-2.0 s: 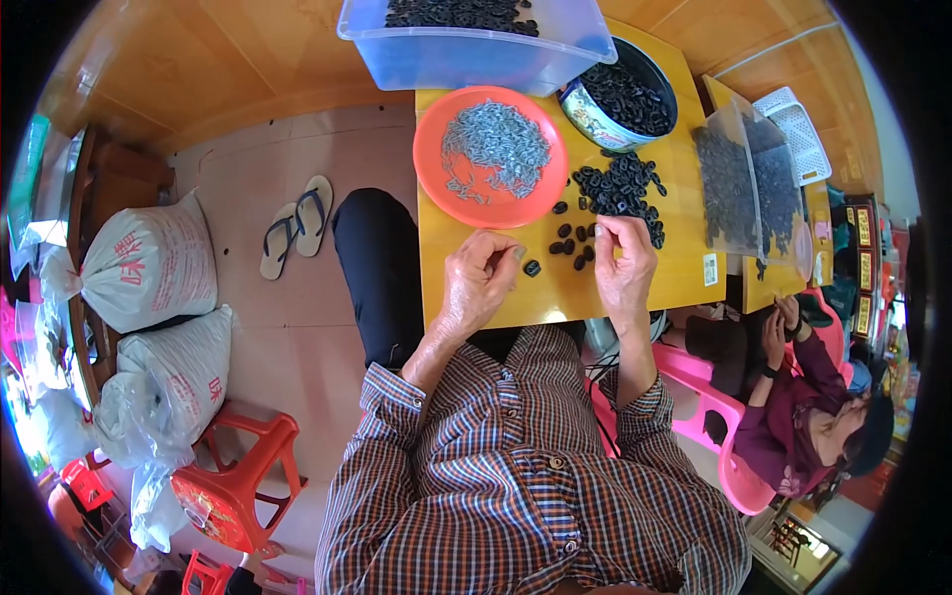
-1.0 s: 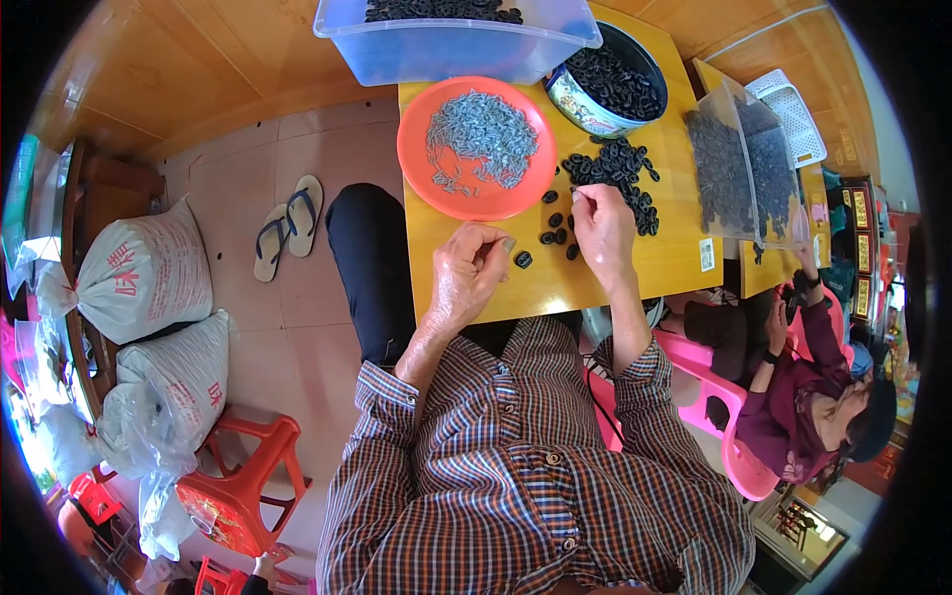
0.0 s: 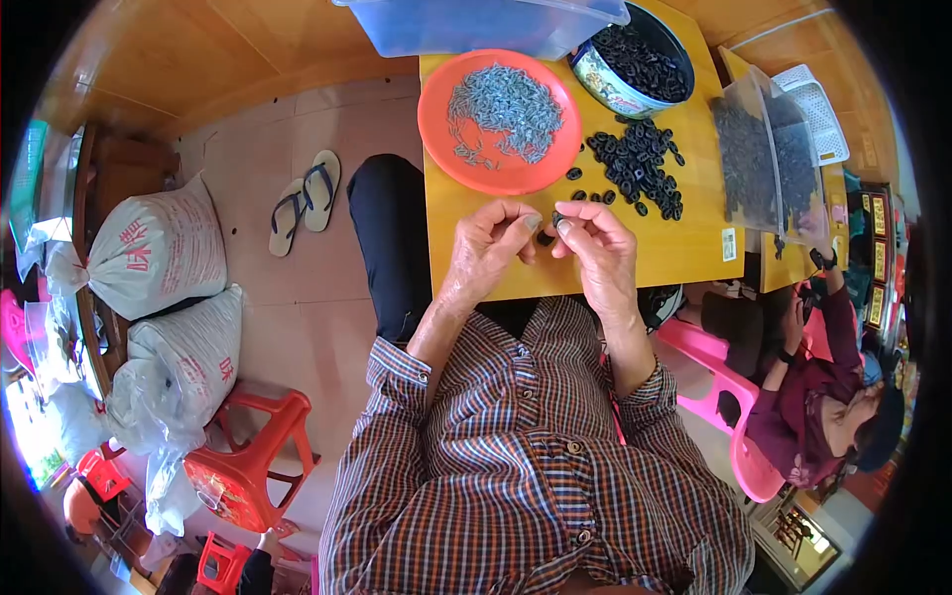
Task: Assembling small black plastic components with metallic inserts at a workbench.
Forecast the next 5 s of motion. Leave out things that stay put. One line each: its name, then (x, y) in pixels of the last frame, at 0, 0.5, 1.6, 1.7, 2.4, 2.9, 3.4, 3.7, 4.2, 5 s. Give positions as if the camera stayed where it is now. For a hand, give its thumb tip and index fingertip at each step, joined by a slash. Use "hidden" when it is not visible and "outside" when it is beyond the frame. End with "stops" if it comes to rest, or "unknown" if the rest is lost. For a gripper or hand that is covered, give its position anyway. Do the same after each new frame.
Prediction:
small black plastic insert: (559, 219) (554, 223) (549, 222) (549, 222) (545, 222) (550, 226) (541, 238) (550, 233) (549, 221) (547, 226)
right hand: (563, 229)/(560, 206) (558, 231)/(550, 214) (557, 228)/(553, 219) (557, 228)/(552, 220) (555, 227)/(550, 223) (558, 234)/(559, 222) (550, 245)/(552, 234) (558, 242)/(558, 228) (557, 231)/(554, 217) (556, 234)/(551, 224)

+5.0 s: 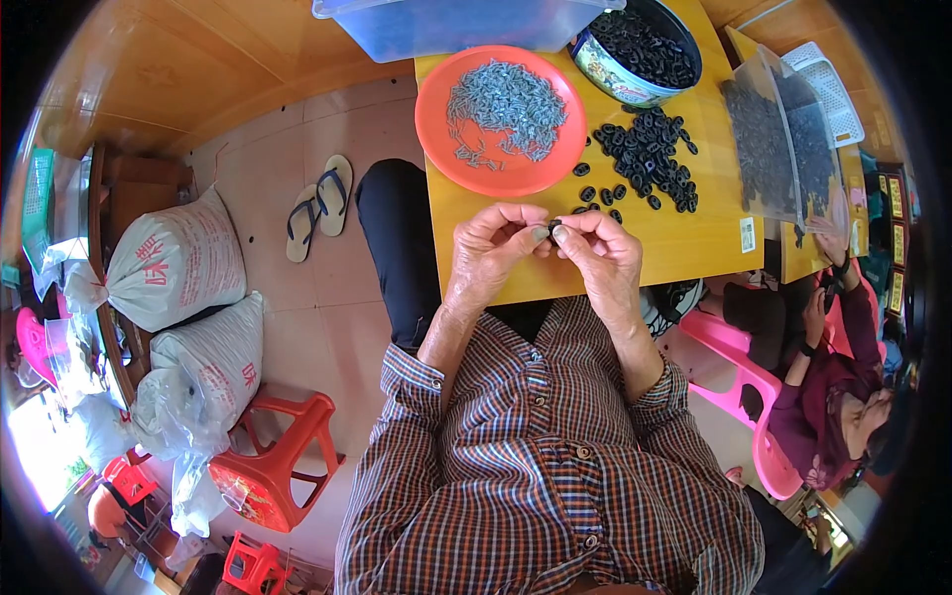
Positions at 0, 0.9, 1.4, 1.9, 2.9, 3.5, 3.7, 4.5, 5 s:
small black plastic insert: (555, 226) (557, 230) (563, 223) (556, 227) (558, 223) (615, 216) (631, 219) (620, 225) (625, 217)
left hand: (538, 232)/(540, 216) (542, 234)/(544, 219) (543, 226)/(548, 223) (542, 227)/(545, 228) (541, 225)/(546, 227) (535, 218)/(543, 219) (540, 223)/(545, 220) (574, 223)/(578, 210) (579, 220)/(587, 198)
right hand: (564, 234)/(559, 223) (567, 237)/(565, 234) (573, 233)/(571, 231) (566, 232)/(569, 236) (568, 229)/(567, 232) (621, 224)/(615, 226) (638, 226)/(630, 231) (625, 229)/(618, 232) (632, 223)/(625, 231)

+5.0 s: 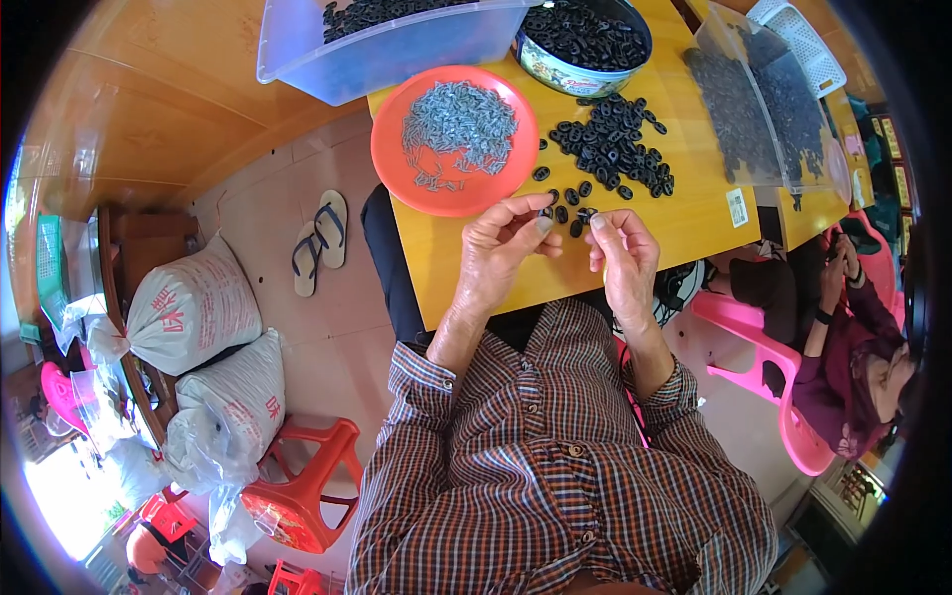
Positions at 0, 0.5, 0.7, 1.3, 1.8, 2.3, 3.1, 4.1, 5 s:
small black plastic insert: (591, 214) (569, 221) (561, 221) (557, 222) (556, 223) (554, 224) (553, 225) (550, 233) hidden
black oval plastic buckle frame: (546, 214) (537, 220) (536, 220) (538, 221) (537, 221) (540, 222) (540, 225) (544, 234) (540, 241)
left hand: (543, 226)/(548, 202) (534, 235)/(535, 203) (535, 236)/(535, 203) (538, 236)/(538, 207) (538, 236)/(539, 208) (540, 236)/(539, 207) (541, 239)/(541, 211) (543, 247)/(545, 220) (539, 253)/(537, 229)
right hand: (598, 219)/(594, 228) (577, 227)/(578, 235) (569, 229)/(571, 236) (566, 228)/(569, 236) (562, 227)/(567, 237) (562, 226)/(563, 236) (559, 231)/(562, 240) (564, 233)/(561, 236) (585, 227)/(579, 230)

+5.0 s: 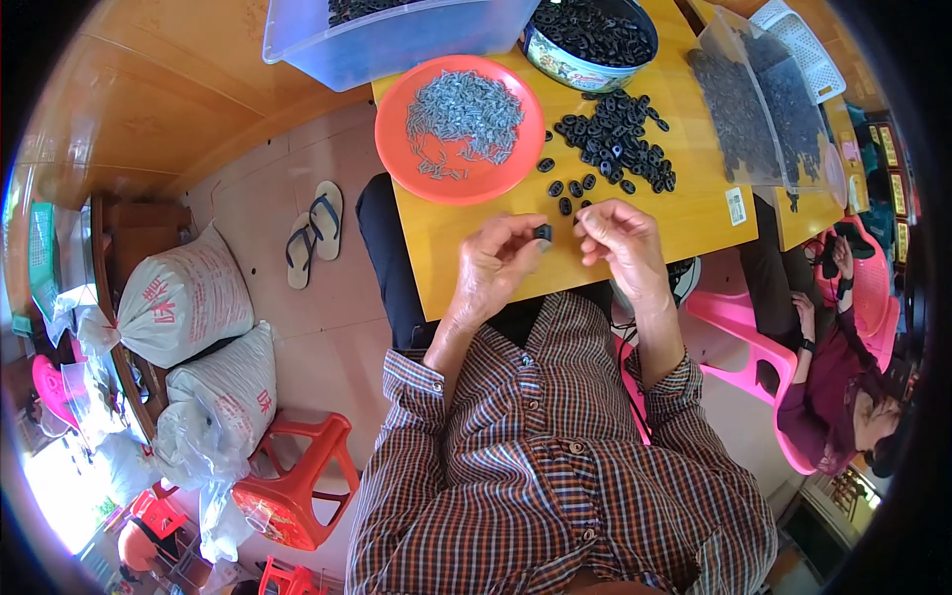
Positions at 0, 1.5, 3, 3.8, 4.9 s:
black oval plastic buckle frame: (543, 232) (517, 232) stops
left hand: (541, 245)/(539, 220) (519, 237)/(513, 221) (481, 186)/(463, 158) (493, 192)/(487, 171) (501, 197)/(492, 183)

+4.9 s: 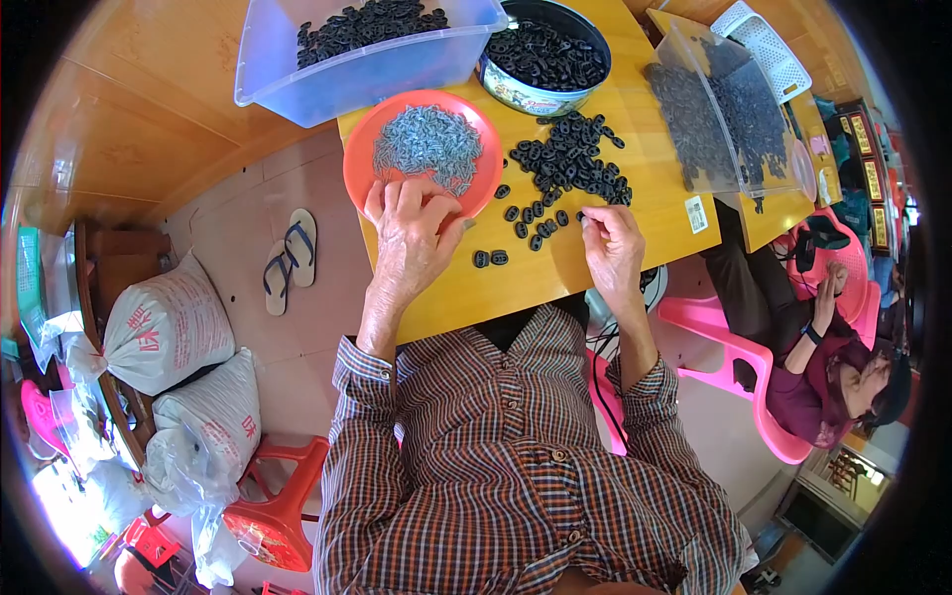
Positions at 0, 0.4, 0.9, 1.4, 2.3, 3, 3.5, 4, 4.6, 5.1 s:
small black plastic insert: hidden hidden (557, 197) (563, 199) (526, 234) (519, 235) (518, 240) (518, 245) (514, 245) (522, 242)
left hand: (463, 224)/(454, 211) (461, 222)/(457, 218) (443, 206)/(442, 196) (436, 204)/(440, 190) (498, 236)/(499, 217) (500, 242)/(501, 225) (499, 243)/(501, 227) (502, 251)/(498, 239) (498, 253)/(495, 239) (500, 245)/(504, 239)
right hand: (594, 220)/(590, 210) (568, 200)/(565, 190) (563, 202)/(565, 195) (566, 204)/(565, 199) (534, 236)/(530, 244) (529, 241)/(524, 245) (526, 246)/(524, 247) stops

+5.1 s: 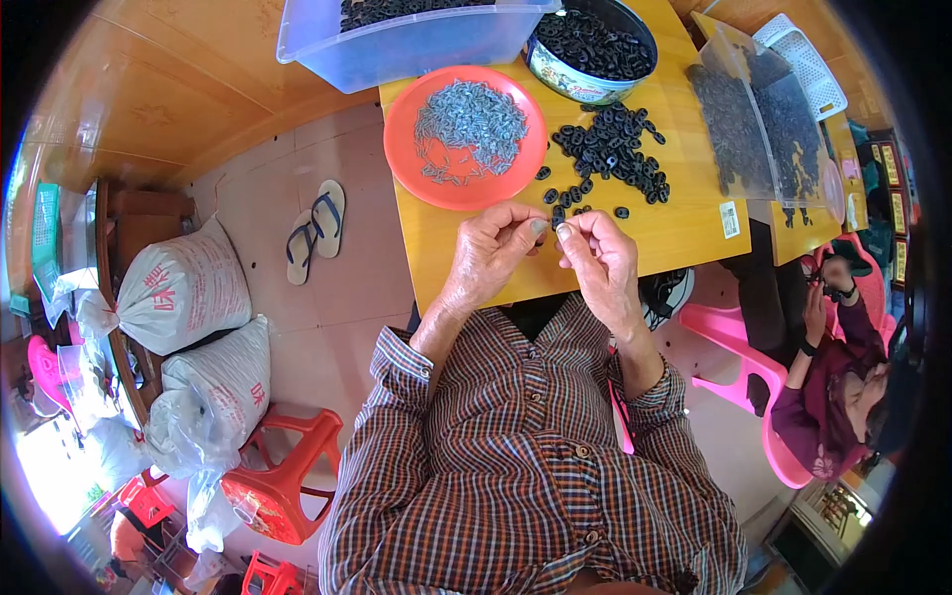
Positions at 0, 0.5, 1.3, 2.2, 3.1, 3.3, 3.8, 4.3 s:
small black plastic insert: (559, 225) (552, 223) (617, 219) (617, 224) (593, 240) (588, 243) (585, 242) (560, 239)
small metal pin: hidden hidden hidden hidden hidden hidden (582, 247) (553, 241)
black oval plastic buckle frame: (572, 227) (572, 227) (572, 227) (583, 226) (555, 230) (552, 230) (539, 231) (536, 232)
left hand: (537, 225)/(541, 221) (536, 224)/(537, 223) (554, 234)/(554, 224) (578, 237)/(582, 221) (539, 239)/(554, 206) (534, 240)/(549, 206) (522, 240)/(537, 206) (528, 238)/(531, 220)
right hand: (564, 232)/(564, 232) (560, 233)/(564, 234) (620, 225)/(616, 227) (622, 230)/(617, 232) (600, 249)/(597, 249) (595, 252)/(592, 252) (591, 253)/(589, 253) (567, 249)/(565, 249)

